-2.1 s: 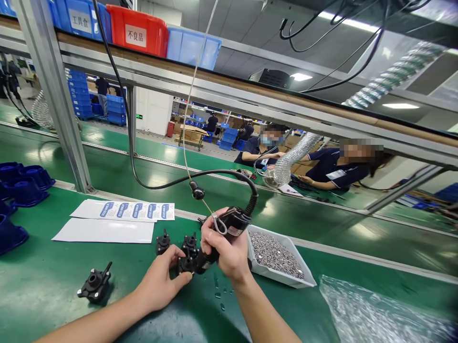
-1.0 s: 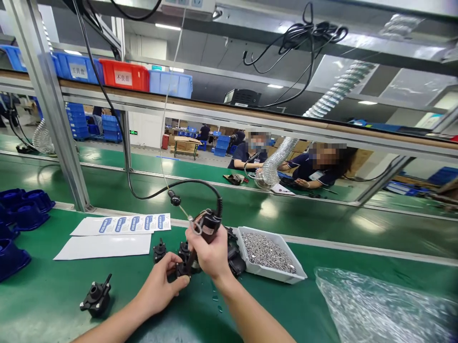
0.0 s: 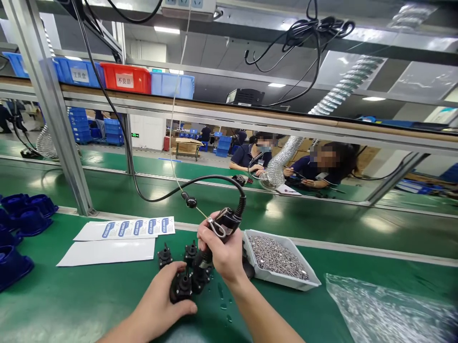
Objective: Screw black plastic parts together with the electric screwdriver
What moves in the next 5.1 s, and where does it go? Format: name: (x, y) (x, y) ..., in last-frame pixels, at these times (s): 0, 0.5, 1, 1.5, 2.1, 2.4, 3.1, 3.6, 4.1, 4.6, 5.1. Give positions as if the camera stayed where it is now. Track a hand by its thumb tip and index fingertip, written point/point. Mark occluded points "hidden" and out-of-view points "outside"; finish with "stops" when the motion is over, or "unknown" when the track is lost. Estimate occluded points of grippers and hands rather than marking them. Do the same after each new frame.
black electric screwdriver: (220, 232) (209, 235) (202, 238) (209, 241) (197, 249) (193, 252) (204, 239) (201, 239) (193, 242) (192, 240) (212, 238)
black plastic part with spout: (181, 287) (178, 281) (178, 278) (175, 284) (167, 281) (166, 283) (171, 284) (170, 280) (170, 282) (172, 284) (176, 279)
left hand: (190, 303)/(188, 268) (186, 294)/(188, 281) (188, 293)/(189, 283) (189, 295)/(189, 286) (190, 298)/(187, 288) (189, 298)/(188, 286) (193, 297)/(189, 285) (192, 297)/(187, 287) (195, 299)/(192, 275) (195, 300)/(192, 280) (188, 290)/(184, 278)
right hand: (201, 225)/(207, 233) (190, 227)/(197, 234) (184, 230)/(190, 229) (187, 234)/(195, 242) (175, 245)/(181, 251) (172, 250)/(179, 256) (186, 231)/(188, 239) (182, 229)/(187, 237) (172, 234)/(182, 236) (173, 233)/(183, 234) (193, 231)/(202, 231)

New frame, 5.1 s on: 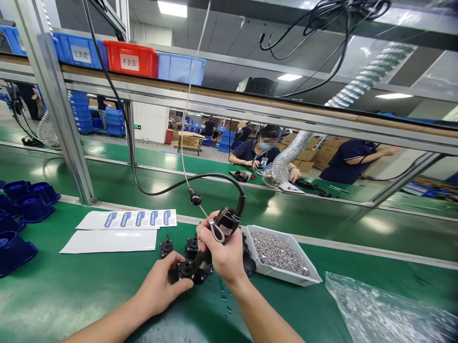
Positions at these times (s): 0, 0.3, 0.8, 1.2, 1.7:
black electric screwdriver: (218, 232) (217, 234) (214, 235) (212, 238) (209, 237)
right hand: (199, 224)/(208, 225) (197, 226)/(207, 231) (192, 230)/(201, 233) (192, 232)/(198, 235) (188, 231)/(196, 232)

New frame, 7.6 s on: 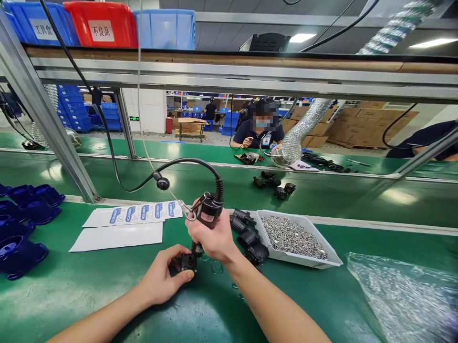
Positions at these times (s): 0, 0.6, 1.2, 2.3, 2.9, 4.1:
black electric screwdriver: (205, 218) (204, 227) (195, 231) (197, 219) (218, 218) (203, 218)
black plastic part with spout: (183, 266) (181, 268) (178, 268) (184, 266) (178, 259) (177, 258)
left hand: (195, 274)/(193, 259) (196, 272)/(193, 264) (197, 274)/(194, 262) (197, 275)/(194, 263) (191, 266)/(186, 256) (190, 264)/(186, 254)
right hand: (184, 221)/(192, 213) (179, 230)/(188, 225) (168, 230)/(179, 227) (173, 213)/(183, 212) (192, 211)/(200, 212) (179, 217)/(190, 217)

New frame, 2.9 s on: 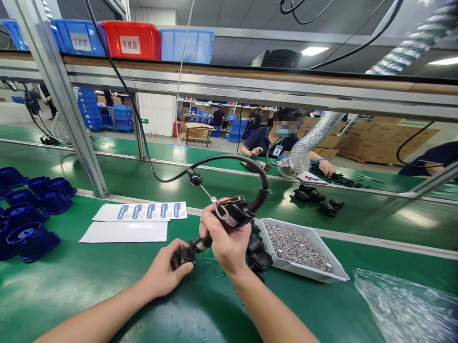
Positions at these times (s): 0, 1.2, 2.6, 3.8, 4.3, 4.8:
black electric screwdriver: (225, 221) (210, 221) (192, 209) stops
left hand: (195, 266)/(190, 256) (194, 263)/(190, 254) (176, 263)/(176, 271) (177, 260)/(182, 270) unknown
right hand: (203, 210)/(210, 212) (189, 215)/(200, 216) (192, 252)/(191, 255) (197, 251)/(190, 250) unknown

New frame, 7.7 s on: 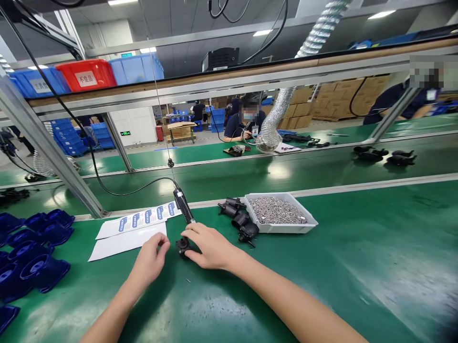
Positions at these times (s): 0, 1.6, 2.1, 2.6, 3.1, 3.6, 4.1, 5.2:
black electric screwdriver: (183, 206) (183, 206) (183, 206) (212, 191) (263, 181) (236, 184) (215, 194) (206, 200)
black plastic part with spout: (183, 247) outside outside hidden hidden hidden hidden hidden
black plastic part with spout: (230, 207) hidden hidden hidden (229, 205) (198, 234) (195, 238) (198, 240)
left hand: (170, 242)/(169, 249) outside outside (139, 260)/(138, 250) (235, 210)/(224, 207) (193, 245)/(203, 228) (203, 243)/(200, 229) (205, 245)/(204, 236)
right hand: (187, 252)/(183, 238) (182, 212)/(181, 211) unknown

